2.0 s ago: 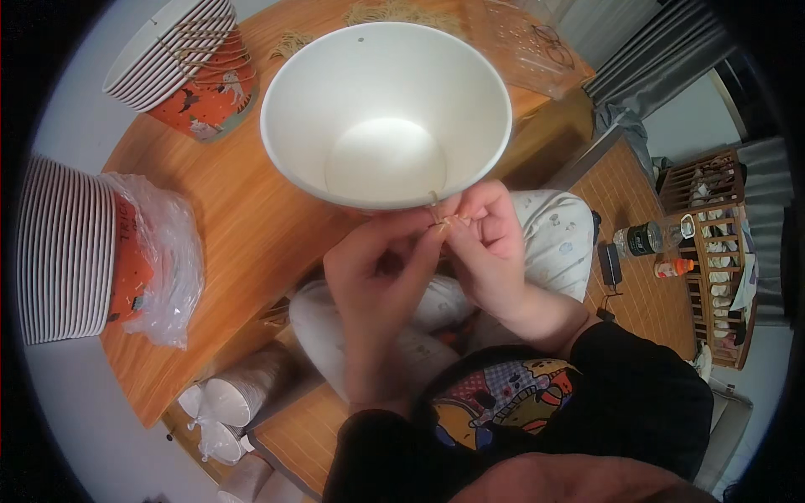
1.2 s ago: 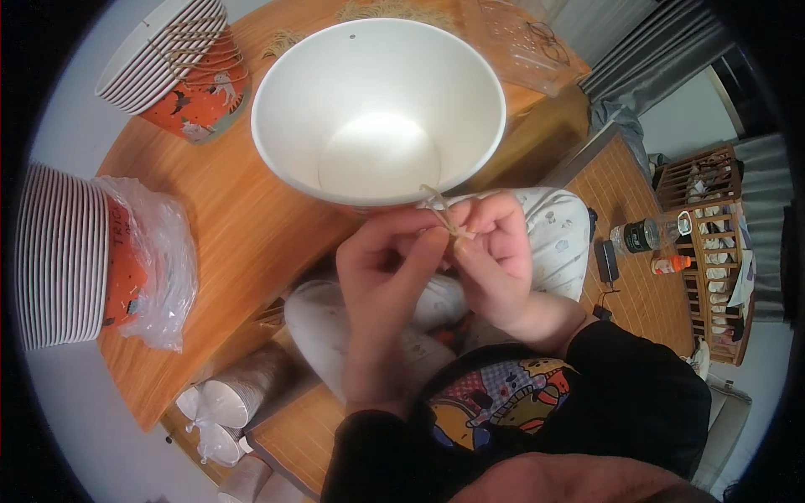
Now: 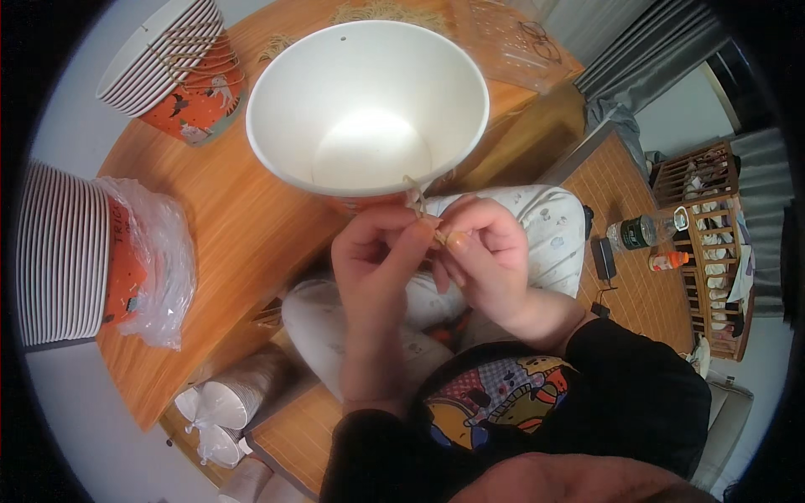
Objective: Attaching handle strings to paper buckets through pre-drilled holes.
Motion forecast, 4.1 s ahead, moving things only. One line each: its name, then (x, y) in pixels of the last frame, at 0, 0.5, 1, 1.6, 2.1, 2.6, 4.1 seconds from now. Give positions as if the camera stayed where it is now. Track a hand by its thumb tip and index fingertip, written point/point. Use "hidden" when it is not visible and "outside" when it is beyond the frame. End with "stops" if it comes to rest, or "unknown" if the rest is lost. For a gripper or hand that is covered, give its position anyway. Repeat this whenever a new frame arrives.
orange paper bucket with white interior: (367, 117) (367, 117) (367, 117) (351, 117) stops
left hand: (418, 222)/(423, 222) (422, 233)/(419, 220) (428, 237)/(424, 222) (429, 242)/(427, 229) (422, 244)/(421, 230) (439, 247)/(436, 236) (415, 231)/(411, 222)
right hand: (453, 242)/(451, 232) (449, 234)/(448, 228) (439, 202)/(416, 203) (416, 202)/(409, 193) (416, 203)/(409, 193) (414, 203)/(409, 195) (436, 233)/(440, 226)

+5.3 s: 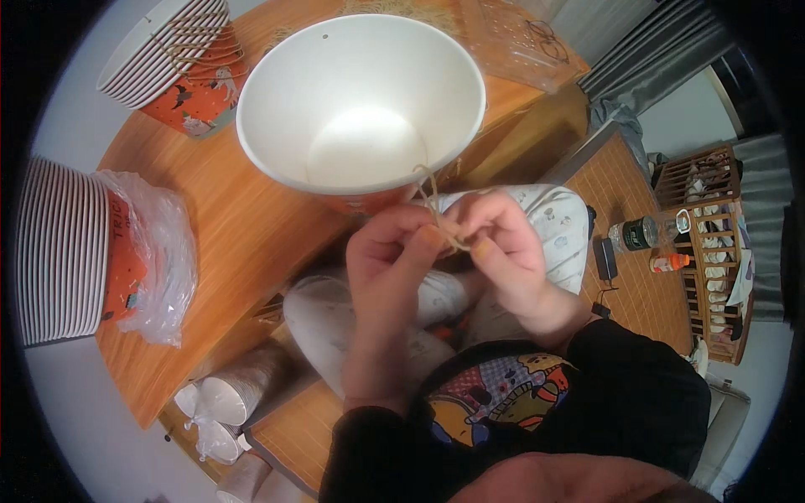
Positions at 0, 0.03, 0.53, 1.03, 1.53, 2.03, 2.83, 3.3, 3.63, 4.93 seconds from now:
orange paper bucket with white interior: (362, 113) (362, 113) (362, 113) (362, 113) (362, 113) (362, 113) (370, 112) (377, 107) (388, 104) (418, 115)
tan twine handle string: (445, 230) (445, 230) (453, 229) (453, 233) (451, 227) (459, 236) (447, 265) (441, 268) (438, 264) (446, 272)
left hand: (422, 221)/(433, 220) (424, 223)/(435, 221) (450, 252)/(448, 236) (459, 255)/(453, 237) (446, 242)/(450, 230) (435, 230)/(442, 220) (405, 213)/(431, 211) (401, 210)/(420, 220) (413, 209)/(427, 206) (434, 224)/(411, 228)
right hand: (467, 257)/(465, 236) (468, 257)/(464, 231) (461, 260)/(456, 248) (456, 260)/(455, 252) (456, 283)/(456, 276) (465, 289)/(466, 282) (460, 308)/(461, 303) (461, 321)/(452, 318) (462, 324)/(454, 323) (462, 329)/(453, 329)

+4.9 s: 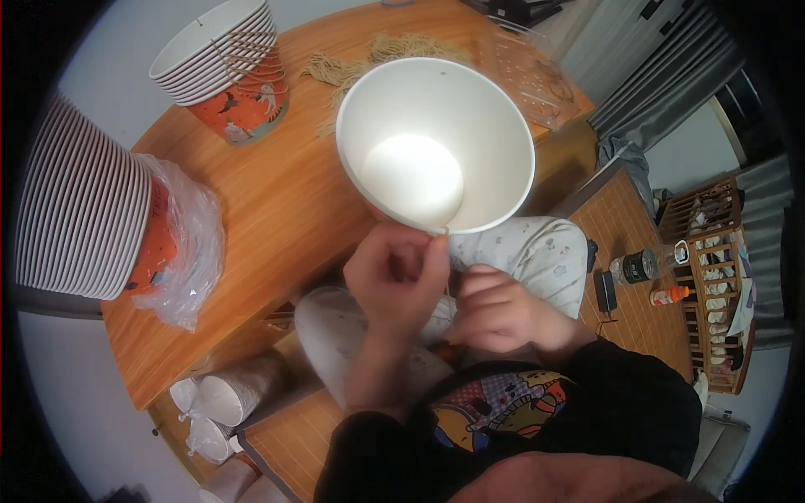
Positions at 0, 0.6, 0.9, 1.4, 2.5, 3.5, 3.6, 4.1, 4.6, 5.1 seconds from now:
orange paper bucket with white interior: (434, 147) (449, 162) (482, 204) (521, 298) (414, 167) (403, 160) stops
tan twine handle string: (449, 283) (507, 306) (576, 309) (529, 287) (438, 175) (500, 170) (508, 164) (496, 151) stops
left hand: (441, 240)/(422, 242) (456, 255)/(445, 242) (471, 295)/(455, 283) (440, 327)/(442, 297) (466, 319)/(475, 296) (503, 355)/(518, 304) (493, 355)/(509, 316) (478, 323)/(469, 315) (479, 306)/(470, 295) (481, 287)/(469, 286)
right hand: (461, 338)/(453, 336) (542, 369)/(539, 363) (648, 330)/(639, 315) (612, 256)/(602, 260) (495, 278)/(504, 269) (525, 209)/(532, 203) (531, 196)/(537, 190) (516, 272)/(548, 233) (490, 289)/(534, 268) (493, 288)/(558, 249)

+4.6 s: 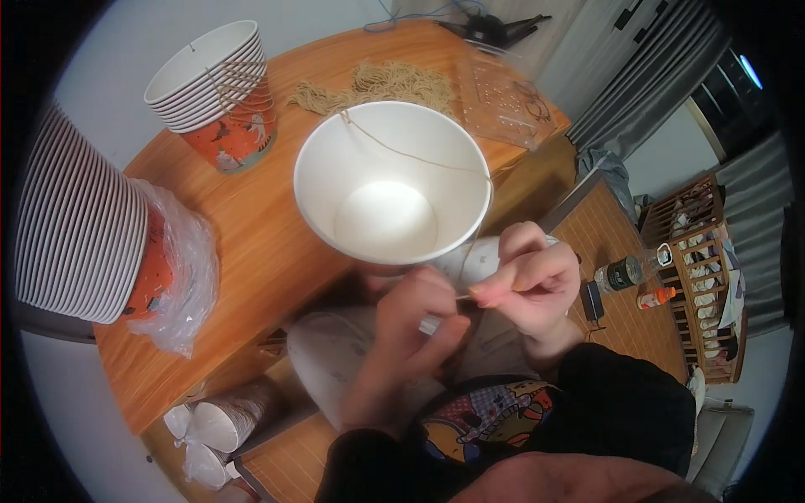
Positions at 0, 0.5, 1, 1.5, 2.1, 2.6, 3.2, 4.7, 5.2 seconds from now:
tan twine handle string: (478, 175) (477, 173) (459, 168) (454, 176) (451, 177) (443, 174) (452, 179) (448, 178) (445, 180)
left hand: (469, 321)/(460, 311) (470, 304)/(458, 303) (450, 288)/(434, 303) (438, 276)/(428, 295) (432, 266)/(426, 277) (435, 269)/(427, 271) (437, 296)/(434, 274) (414, 274)/(408, 260) (412, 274)/(399, 259)
right hand: (478, 304)/(518, 282) (481, 303)/(540, 263) (470, 243)/(498, 222) (458, 250)/(485, 236) (457, 249)/(449, 233) (451, 253)/(438, 229) (475, 326)/(483, 315) (435, 287)/(473, 269) (433, 273)/(460, 268)

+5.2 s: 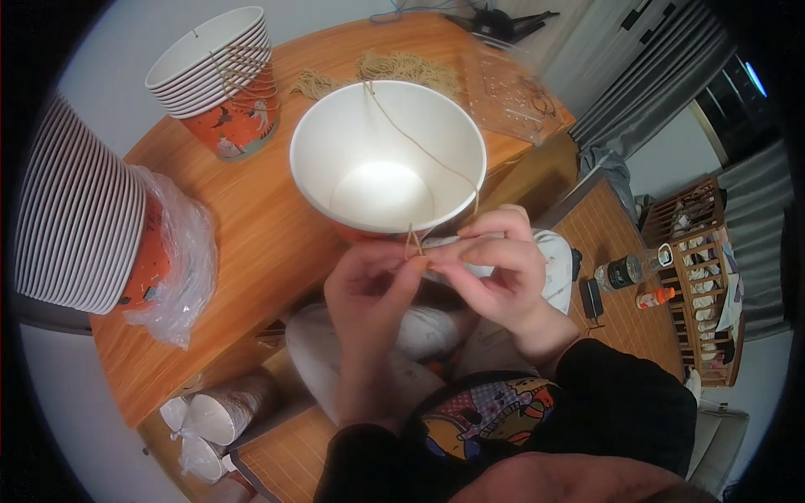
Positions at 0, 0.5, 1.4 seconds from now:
tan twine handle string: (453, 170) (453, 170) (438, 176)
left hand: (417, 265)/(404, 250) (414, 267)/(413, 244) (402, 264)/(390, 257)
right hand: (439, 264)/(467, 259) (437, 274)/(462, 269) (419, 270)/(463, 282)

